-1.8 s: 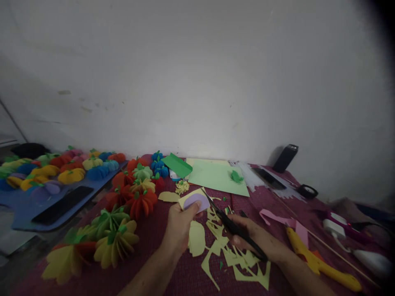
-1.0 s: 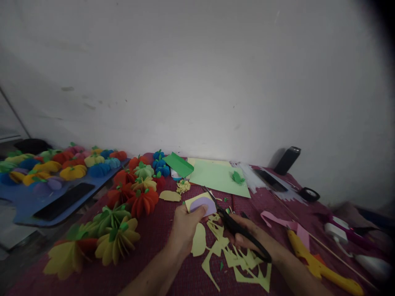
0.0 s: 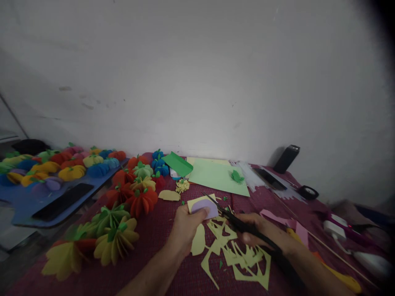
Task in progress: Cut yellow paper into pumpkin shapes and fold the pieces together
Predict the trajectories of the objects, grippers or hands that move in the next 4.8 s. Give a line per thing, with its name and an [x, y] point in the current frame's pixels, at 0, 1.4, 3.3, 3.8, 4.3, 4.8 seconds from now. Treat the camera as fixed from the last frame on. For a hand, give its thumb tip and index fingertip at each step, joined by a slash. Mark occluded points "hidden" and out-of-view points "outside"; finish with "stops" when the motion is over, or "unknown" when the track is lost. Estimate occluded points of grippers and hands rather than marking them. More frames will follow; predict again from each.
black scissors: [238, 223] [250, 230] [275, 229] [229, 217] [224, 220] [226, 201]
purple paper template: [206, 209] [215, 224] [216, 231] [218, 235] [219, 237] [209, 214]
folded yellow paper piece: [197, 202] [206, 214] [209, 219] [210, 222] [211, 225] [208, 203]
left hand: [209, 209]/[210, 208] [218, 226]/[222, 225] [218, 236]/[223, 235] [217, 238]/[219, 239] [218, 239]/[216, 243] [213, 209]/[212, 203]
right hand: [244, 239]/[231, 233] [262, 250]/[237, 233] [282, 248]/[266, 234] [225, 233]/[220, 211] [221, 232]/[214, 213] [215, 212]/[221, 197]

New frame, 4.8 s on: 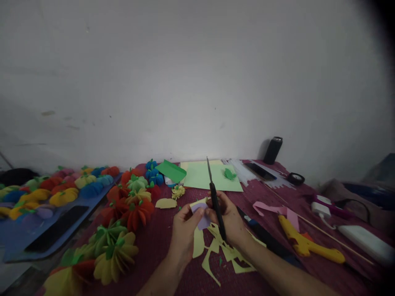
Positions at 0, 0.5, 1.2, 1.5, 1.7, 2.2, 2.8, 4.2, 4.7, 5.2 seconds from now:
black scissors: [215, 200] [229, 209] [239, 239] [235, 235] [231, 233] [230, 232] [229, 232] hidden [249, 230] [250, 230]
purple paper template: [201, 215] [197, 216] [199, 220] [205, 224] [205, 225] [205, 225] [205, 225] [210, 236] stops
folded yellow paper piece: [199, 205] [196, 204] [198, 207] [201, 212] [201, 212] [200, 212] [199, 212] [214, 224] stops
left hand: [204, 209]/[204, 205] [199, 207]/[200, 206] [203, 210]/[203, 211] [208, 214]/[207, 216] [208, 216]/[208, 217] [208, 216]/[207, 217] [208, 216]/[206, 218] [217, 228]/[216, 227] stops
right hand: [205, 213]/[210, 197] [231, 229]/[221, 216] [252, 260]/[237, 250] [241, 252]/[231, 247] [238, 250]/[227, 243] stops

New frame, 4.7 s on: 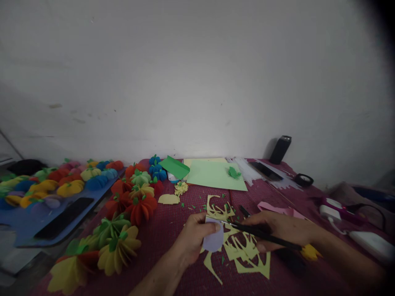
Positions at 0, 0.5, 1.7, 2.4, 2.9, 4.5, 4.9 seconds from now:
black scissors: [254, 231] [255, 231] [237, 210] [237, 218] [236, 225] [233, 211] [229, 212]
purple paper template: [214, 235] [214, 237] [211, 221] [206, 222] [204, 221] [203, 220] [206, 220]
folded yellow paper piece: [218, 223] [218, 225] [210, 212] [214, 219] [211, 217] [211, 216] [207, 207]
left hand: [221, 228]/[220, 227] [221, 230]/[220, 228] [214, 214]/[214, 217] [213, 212]/[211, 218] [212, 211]/[209, 216] [210, 210]/[208, 215] [206, 208]/[204, 210]
right hand: [261, 252]/[242, 236] [261, 250]/[242, 235] [236, 225]/[230, 213] [242, 230]/[229, 224] [241, 238]/[228, 232] [234, 222]/[230, 222] unknown

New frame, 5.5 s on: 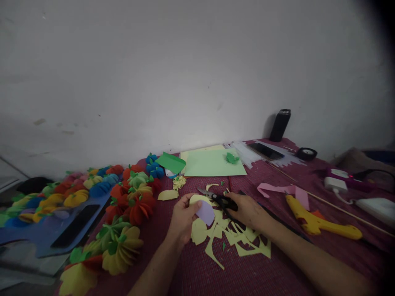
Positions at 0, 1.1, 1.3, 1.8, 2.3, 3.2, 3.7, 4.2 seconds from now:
black scissors: [222, 201] [231, 210] [234, 213] [237, 214] [240, 216] [237, 196] [222, 201] [219, 201]
purple paper template: [206, 213] [203, 220] [204, 224] [205, 227] [205, 228] [204, 225] [204, 216] [213, 215]
folded yellow paper piece: [199, 200] [206, 208] [207, 211] [211, 215] [212, 217] [209, 213] [204, 200] [204, 200]
left hand: [202, 202]/[199, 198] [201, 204]/[202, 207] [203, 206]/[204, 211] [205, 209]/[204, 214] [206, 211]/[204, 215] [204, 208]/[205, 207] [202, 202]/[199, 201] [201, 198]/[199, 198]
right hand: [230, 209]/[224, 196] [245, 223]/[223, 212] [247, 226]/[223, 215] [240, 226]/[227, 220] [241, 228]/[228, 221] [236, 207]/[224, 193] [225, 203]/[223, 197] [217, 209]/[216, 212]

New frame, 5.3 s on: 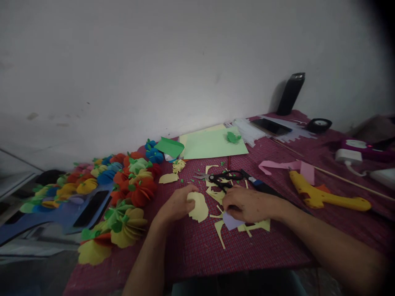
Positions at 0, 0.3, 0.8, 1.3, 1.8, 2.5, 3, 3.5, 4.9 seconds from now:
purple paper template: [232, 220] [231, 217] [222, 179] [222, 177] [201, 188] [166, 161] [167, 175] [171, 148] [167, 171]
left hand: [190, 203]/[200, 194] [187, 190]/[188, 183] [183, 181]/[184, 174] [187, 180]/[188, 175] [196, 186]/[198, 182] [178, 184]/[174, 176] [174, 187]/[176, 181] [177, 187]/[180, 185] [188, 183]/[191, 178]
right hand: [231, 211]/[229, 217] [229, 207]/[224, 209] [226, 175]/[225, 177] [226, 172]/[227, 173] [204, 182]/[203, 176] [167, 160]/[169, 158] [166, 171]/[168, 171] [173, 149]/[175, 147] [233, 182]/[224, 175]

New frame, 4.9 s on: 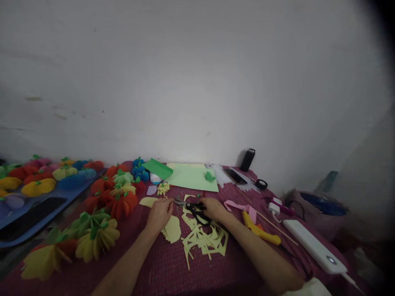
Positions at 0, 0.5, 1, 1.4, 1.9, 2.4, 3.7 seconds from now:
black scissors: [195, 209] [204, 183] [186, 179] stops
left hand: [171, 204]/[174, 200] [172, 204]/[175, 202] [176, 212]/[176, 209] [173, 213]/[173, 211] [156, 205]/[159, 205] [153, 205]/[156, 208] [177, 216]/[179, 219]
right hand: [206, 211]/[200, 204] [211, 188]/[206, 182] [191, 182]/[192, 178] [170, 201]/[166, 197] [178, 205]/[173, 206] [167, 206]/[167, 202] [184, 208]/[181, 201]

